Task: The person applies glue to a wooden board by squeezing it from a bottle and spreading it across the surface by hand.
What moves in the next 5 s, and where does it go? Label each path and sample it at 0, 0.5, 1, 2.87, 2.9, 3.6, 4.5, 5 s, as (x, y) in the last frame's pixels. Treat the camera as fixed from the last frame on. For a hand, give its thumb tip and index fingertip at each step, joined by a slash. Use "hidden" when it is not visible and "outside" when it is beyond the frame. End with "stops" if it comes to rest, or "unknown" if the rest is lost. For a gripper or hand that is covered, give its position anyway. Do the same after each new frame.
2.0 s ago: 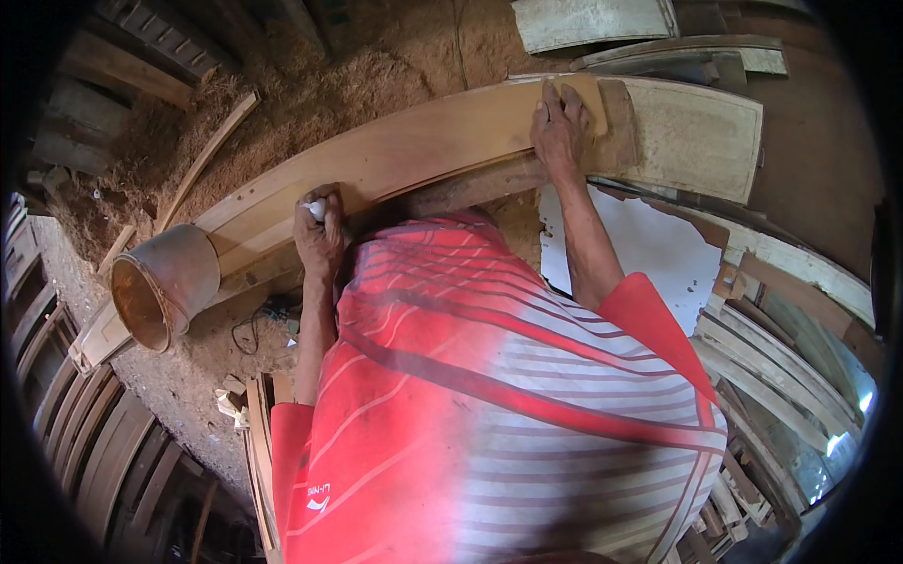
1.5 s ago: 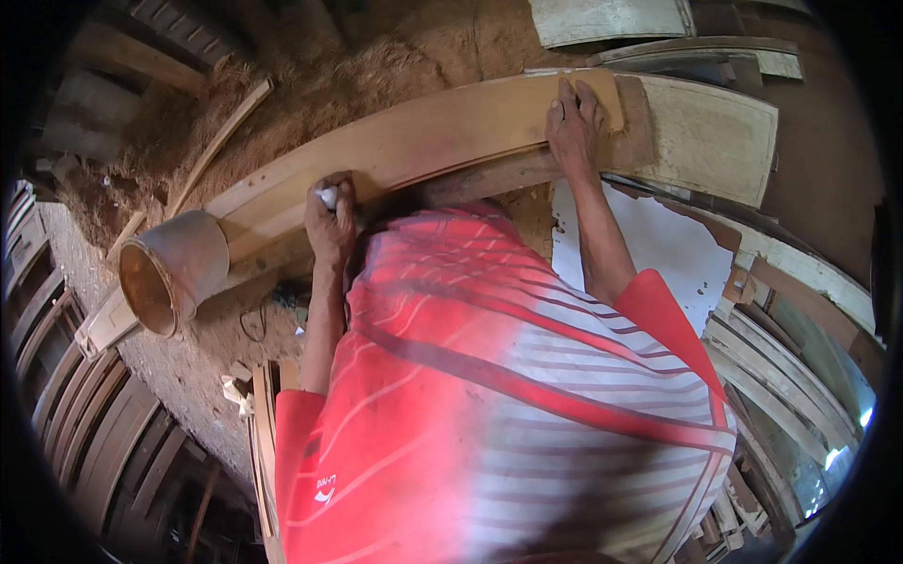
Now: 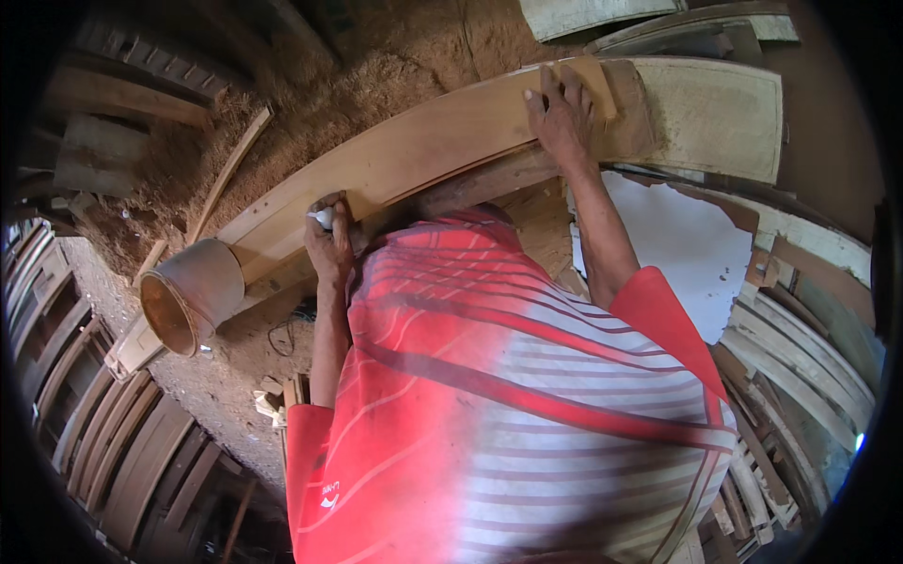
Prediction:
small white glue bottle: (323, 217) (314, 219) (300, 237) (592, 114) (592, 114) (585, 106) stops
left hand: (338, 205)/(337, 200) (332, 209)/(333, 207) (313, 227)/(317, 222) (409, 196)/(373, 139) stops
right hand: (530, 96)/(549, 67) (529, 98)/(549, 71) (555, 109)/(569, 87) (591, 118)/(593, 117) (591, 117)/(592, 117) (583, 107)/(584, 108) stops

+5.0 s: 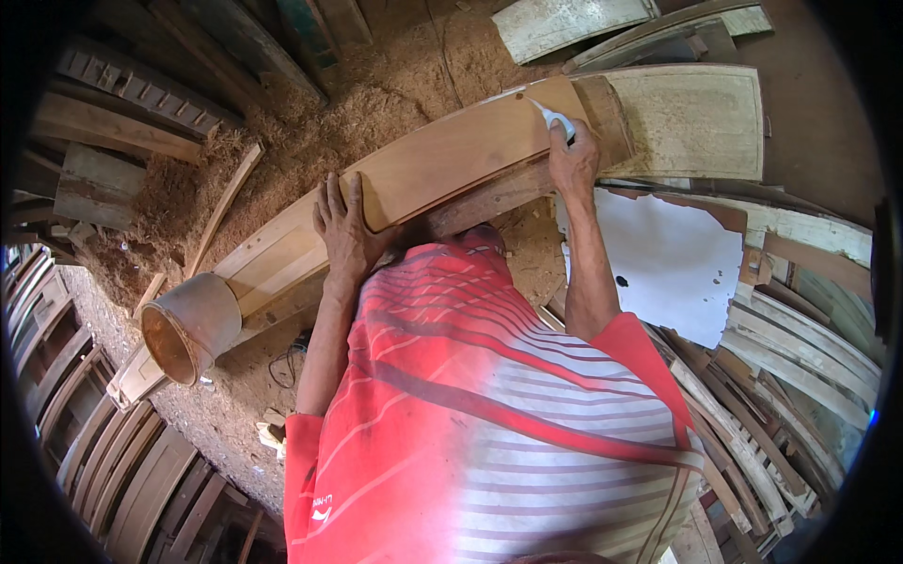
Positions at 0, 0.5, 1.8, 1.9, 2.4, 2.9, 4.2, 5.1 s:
small white glue bottle: (557, 123) (557, 121) (162, 329) (172, 322) (187, 301) (227, 396) (282, 443) (282, 457)
white plastic bucket: (190, 327) (190, 327) (190, 327) (185, 319) (187, 310) (228, 388) (275, 435) (278, 455)
left hand: (397, 228)/(356, 176) (399, 226)/(358, 174) (198, 356)/(192, 355) (195, 352)/(187, 345) (201, 347)/(187, 343) (248, 423)/(237, 411) (291, 449)/(299, 457) (284, 466)/(295, 465)
right hand: (554, 122)/(557, 121) (554, 120)/(556, 117) (170, 330)/(160, 322) (179, 323)/(170, 318) (185, 297)/(186, 289) (177, 289)/(159, 269) (160, 347)/(147, 339) (135, 378)/(126, 370)

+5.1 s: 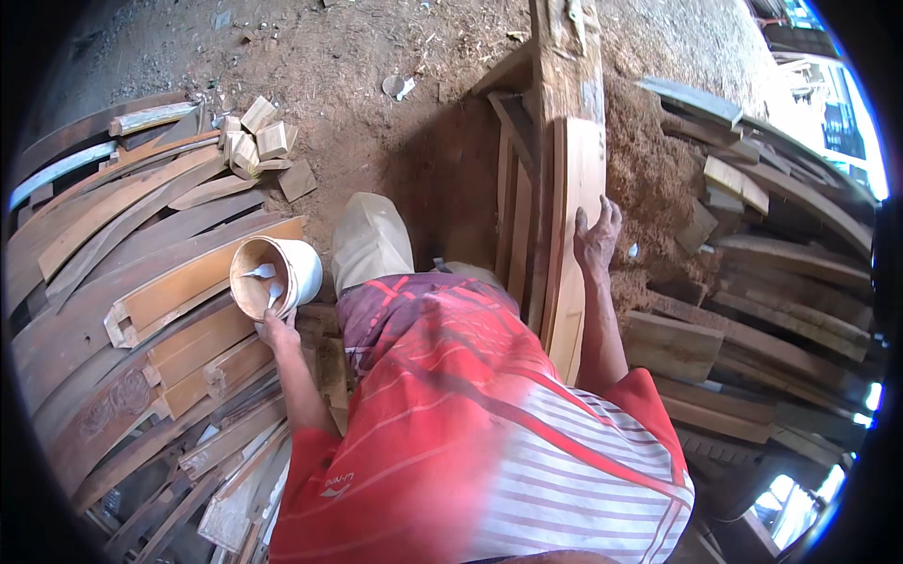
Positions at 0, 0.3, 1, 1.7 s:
small white glue bottle: (275, 292) (265, 249) (259, 149) (300, 87)
white plastic bucket: (275, 276) (267, 231) (266, 136) (322, 79)
flat metal scraper: (576, 20) (576, 20) (575, 12) (340, 35)
left hand: (267, 309)/(258, 306) (259, 258)/(248, 259) (262, 171)/(245, 165) (301, 110)/(272, 111)
right hand: (576, 214)/(597, 201) (554, 177)/(577, 167) (566, 24)/(576, 24) (373, 43)/(357, 23)

